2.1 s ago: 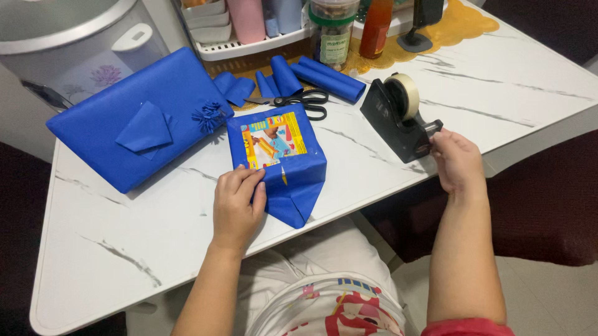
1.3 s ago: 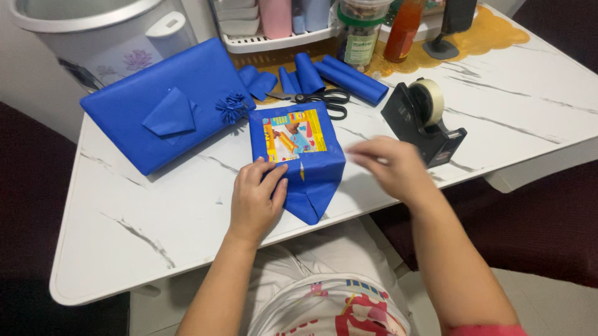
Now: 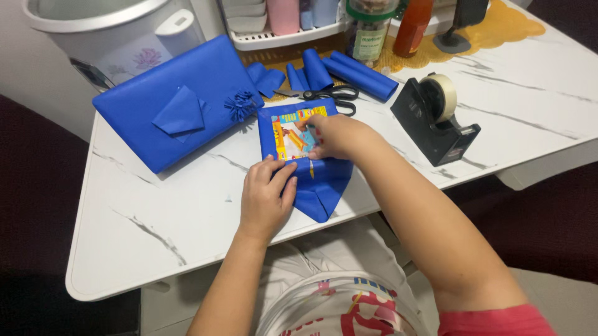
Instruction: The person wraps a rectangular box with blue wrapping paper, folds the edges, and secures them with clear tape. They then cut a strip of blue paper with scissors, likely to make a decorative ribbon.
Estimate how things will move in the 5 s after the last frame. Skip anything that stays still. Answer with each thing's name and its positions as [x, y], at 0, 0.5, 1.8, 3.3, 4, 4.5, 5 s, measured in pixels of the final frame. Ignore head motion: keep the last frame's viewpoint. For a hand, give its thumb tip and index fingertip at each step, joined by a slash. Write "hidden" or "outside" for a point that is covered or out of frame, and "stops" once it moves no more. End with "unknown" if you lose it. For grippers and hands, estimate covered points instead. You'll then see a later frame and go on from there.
piece of clear tape: hidden hidden [463, 134] [276, 136] [265, 141] [280, 141] hidden
left hand: [295, 180]/[294, 166] [292, 179]/[287, 165] [272, 165]/[262, 146] [268, 169]/[264, 147] [267, 168]/[264, 146] [269, 169]/[266, 147] [266, 168]/[266, 152]
right hand: [310, 160]/[304, 125] [326, 144]/[327, 111] [475, 130]/[471, 132] [289, 159]/[269, 114] [281, 157]/[253, 126] [286, 161]/[284, 121] [457, 94]/[468, 73]

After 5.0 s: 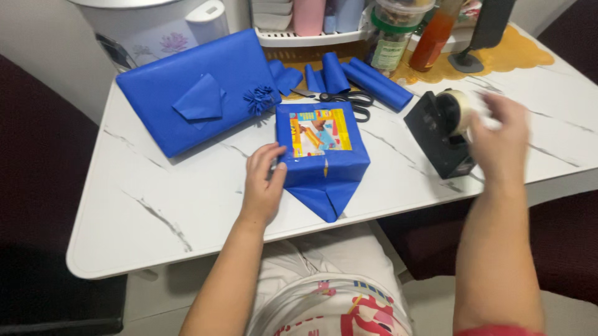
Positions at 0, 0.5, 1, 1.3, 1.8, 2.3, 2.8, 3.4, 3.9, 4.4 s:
left hand: [283, 167]/[284, 151] [326, 239]/[320, 206] [327, 224]/[324, 204] [326, 227]/[323, 207] [322, 205]/[323, 196] [318, 178]/[313, 176] [321, 172]/[315, 171] [316, 161]/[314, 157] [306, 180]/[322, 164] [306, 180]/[323, 169]
right hand: [472, 113]/[485, 94] [355, 240]/[353, 207] [343, 222]/[341, 204] [341, 216]/[343, 204] [352, 202]/[347, 193] [335, 180]/[341, 176] [331, 175]/[340, 171] [327, 167]/[335, 164] [324, 158]/[332, 157] [378, 159]/[374, 148]

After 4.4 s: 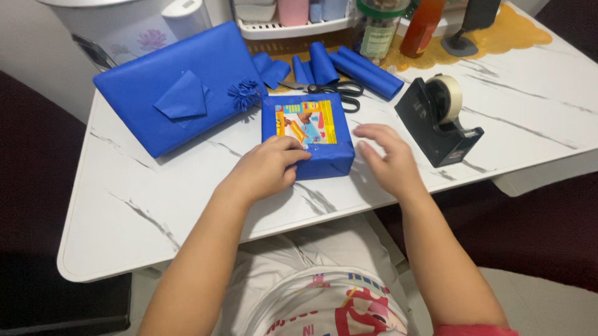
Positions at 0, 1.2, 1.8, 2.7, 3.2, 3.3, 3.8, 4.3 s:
piece of clear tape: hidden hidden [464, 135] [306, 129] [298, 133] [299, 133] [301, 135] hidden
left hand: [289, 171]/[306, 158] [308, 156]/[303, 155] [306, 165]/[306, 155] [303, 155]/[297, 140] stops
right hand: [362, 146]/[357, 135] [463, 119]/[457, 128] [469, 139]/[463, 143] [314, 147]/[302, 105] [309, 148]/[295, 109] [309, 148]/[296, 110] [304, 149]/[301, 111] [334, 140]/[338, 104]

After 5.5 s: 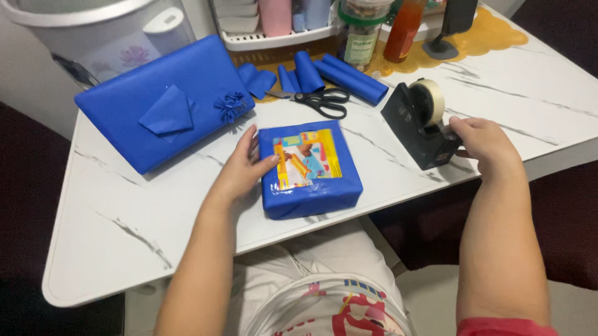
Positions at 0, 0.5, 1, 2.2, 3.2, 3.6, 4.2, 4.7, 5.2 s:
small box partly wrapped in blue paper: [309, 168] [309, 169] [289, 153] [317, 164] stops
piece of clear tape: hidden hidden hidden [456, 141] [316, 169] [313, 171] [312, 162] [311, 170] [316, 164]
left hand: [280, 154]/[257, 121] [366, 204]/[352, 166] [249, 186]/[257, 165] [274, 154]/[281, 139] [313, 177]/[307, 170] [310, 177]/[306, 167] [304, 174]/[301, 164] [308, 174]/[303, 164] [311, 175]/[303, 167]
right hand: [455, 121]/[452, 130] [454, 119]/[450, 125] [469, 123]/[461, 123] [460, 147]/[459, 150] [323, 178]/[308, 133] [317, 178]/[324, 172] [321, 167]/[318, 157] [321, 176]/[321, 174] [324, 176]/[318, 157]

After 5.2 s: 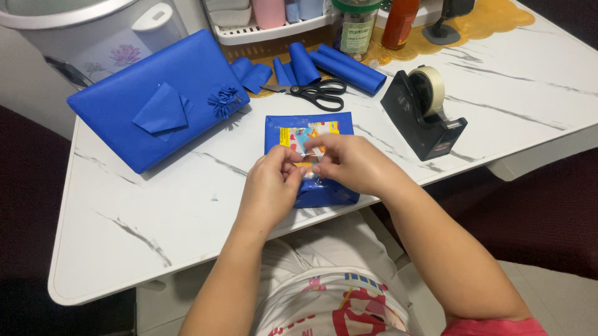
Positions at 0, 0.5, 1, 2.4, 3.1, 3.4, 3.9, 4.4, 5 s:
narrow curled strip of blue paper: [299, 65] [299, 65] [299, 65] [312, 20] [309, 117] [300, 142] [300, 150] [301, 149] [299, 166]
left hand: [303, 171]/[295, 163] [305, 172]/[301, 162] [286, 169]/[276, 153] [245, 121]/[221, 96] [269, 145]/[243, 94] [253, 155]/[231, 110] [252, 160]/[232, 122] [261, 155]/[239, 115] [243, 172]/[213, 134]
right hand: [317, 172]/[309, 152] [310, 176]/[310, 151] [335, 153]/[333, 140] [327, 62]/[333, 38] [356, 106]/[364, 86] [359, 136]/[362, 125] [366, 146]/[367, 135] [359, 148]/[365, 129] [372, 160]/[383, 136]

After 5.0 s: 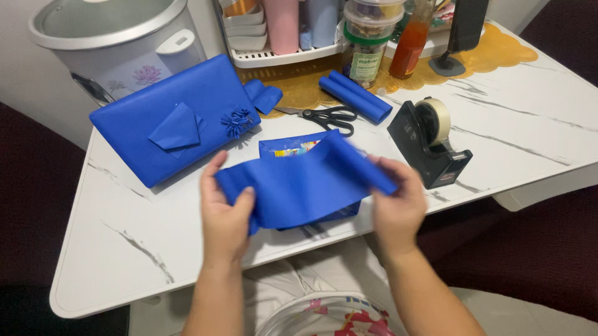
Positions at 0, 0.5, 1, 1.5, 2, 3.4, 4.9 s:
narrow curled strip of blue paper: [304, 187] [303, 156] [284, 172] [273, 175] [264, 119] hidden [308, 102]
wide rolled sheet of blue paper: [356, 96] [356, 96] [356, 96] [356, 96] [354, 90] [305, 140] [304, 196]
left hand: [251, 190]/[225, 153] [215, 184]/[185, 144] [193, 196]/[202, 192] [193, 190]/[196, 185] [239, 102]/[233, 98] [278, 162]/[271, 131] [296, 207]/[280, 173]
right hand: [374, 185]/[385, 163] [406, 151]/[410, 142] [357, 152]/[354, 150] [352, 151]/[346, 142] [359, 117]/[363, 99] [356, 170]/[351, 118] [333, 204]/[326, 185]

